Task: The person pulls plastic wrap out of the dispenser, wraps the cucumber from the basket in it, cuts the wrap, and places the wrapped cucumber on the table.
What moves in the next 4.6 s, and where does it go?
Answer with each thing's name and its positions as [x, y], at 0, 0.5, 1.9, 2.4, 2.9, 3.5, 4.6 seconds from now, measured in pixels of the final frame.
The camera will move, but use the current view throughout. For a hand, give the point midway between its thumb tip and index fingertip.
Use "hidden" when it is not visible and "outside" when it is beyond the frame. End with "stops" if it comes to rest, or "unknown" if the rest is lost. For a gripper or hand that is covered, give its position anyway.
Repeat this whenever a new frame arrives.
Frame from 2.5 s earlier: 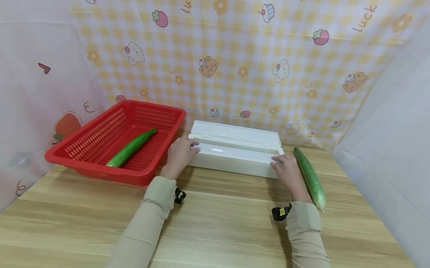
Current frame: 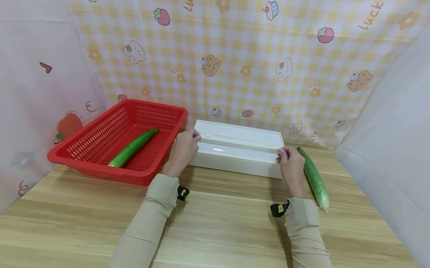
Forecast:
clear plastic wrap sheet: [238, 150] [238, 148] [241, 140] [243, 138] [243, 136] [244, 136] [245, 152]
left hand: [197, 138] [197, 134] [194, 119] [193, 115] [191, 112] [189, 109] [187, 140]
right hand: [279, 150] [279, 151] [294, 136] [299, 133] [302, 132] [308, 130] [313, 165]

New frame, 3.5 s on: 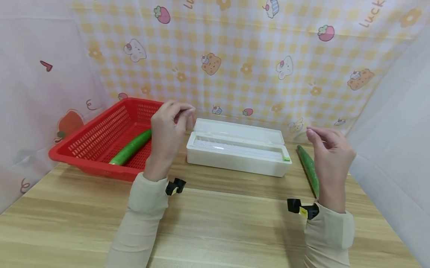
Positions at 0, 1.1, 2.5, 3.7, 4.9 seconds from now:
clear plastic wrap sheet: [245, 134] [245, 150] [236, 185] [237, 190] [234, 192]
left hand: [190, 107] [187, 138] [189, 208] [195, 204] [142, 138]
right hand: [308, 128] [313, 163] [277, 219] [278, 221] [145, 189]

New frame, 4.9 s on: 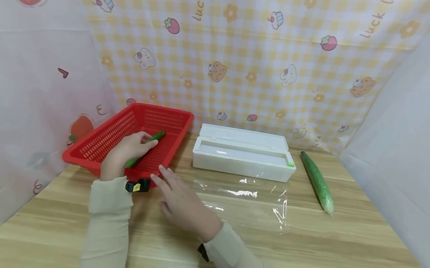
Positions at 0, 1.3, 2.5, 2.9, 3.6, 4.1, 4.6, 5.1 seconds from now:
green cucumber: [144, 146] [145, 146] [146, 130] [164, 118] [225, 148] [245, 176] [239, 193] [237, 200]
left hand: [151, 141] [143, 168] [147, 143] [161, 137] [202, 169] [216, 188] [210, 189] [209, 197]
right hand: [154, 190] [151, 189] [154, 187] [155, 185] [276, 140] [283, 175] [277, 207] [275, 219]

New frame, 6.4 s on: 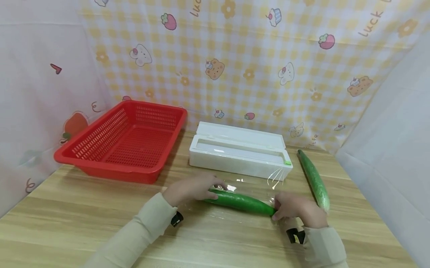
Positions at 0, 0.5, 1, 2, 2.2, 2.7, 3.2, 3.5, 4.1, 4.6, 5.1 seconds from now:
clear plastic wrap sheet: [236, 188] [237, 188] [237, 188] [236, 184] [236, 184] [237, 181] stops
left hand: [220, 197] [223, 197] [223, 198] [218, 199] [219, 198] [220, 194] [217, 188] [210, 190] [206, 188] [206, 187] [205, 185]
right hand: [274, 217] [240, 223] [239, 219] [243, 205] [243, 203] [254, 205] [263, 199] [265, 198] [267, 197] [276, 201] [270, 189]

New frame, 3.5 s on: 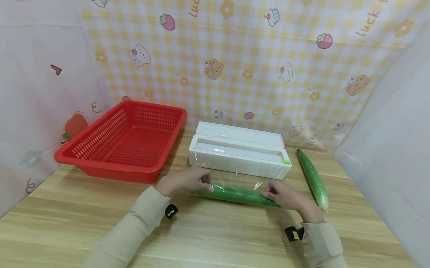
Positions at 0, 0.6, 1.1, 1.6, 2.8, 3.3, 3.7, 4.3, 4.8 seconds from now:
green cucumber: [236, 195] [238, 195] [238, 195] [238, 194] [236, 191] [236, 192] [236, 190] [236, 187] [237, 185]
left hand: [209, 189] [206, 188] [205, 186] [205, 184] [198, 174] [224, 193] [222, 190] [218, 185] [218, 183]
right hand: [264, 196] [266, 196] [275, 199] [269, 188] [241, 194] [241, 193] [243, 190] [245, 187] [245, 186]

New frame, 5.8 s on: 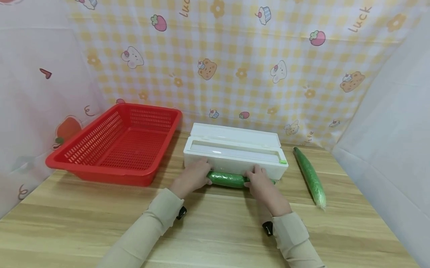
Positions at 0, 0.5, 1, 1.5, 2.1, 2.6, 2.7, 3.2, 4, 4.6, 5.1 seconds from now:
left hand: [210, 179] [208, 177] [210, 175] [248, 168] [283, 170] [283, 169] [282, 169] [280, 170] [278, 170] [263, 167] [253, 164]
right hand: [243, 180] [248, 177] [279, 166] [279, 172] [279, 173] stops

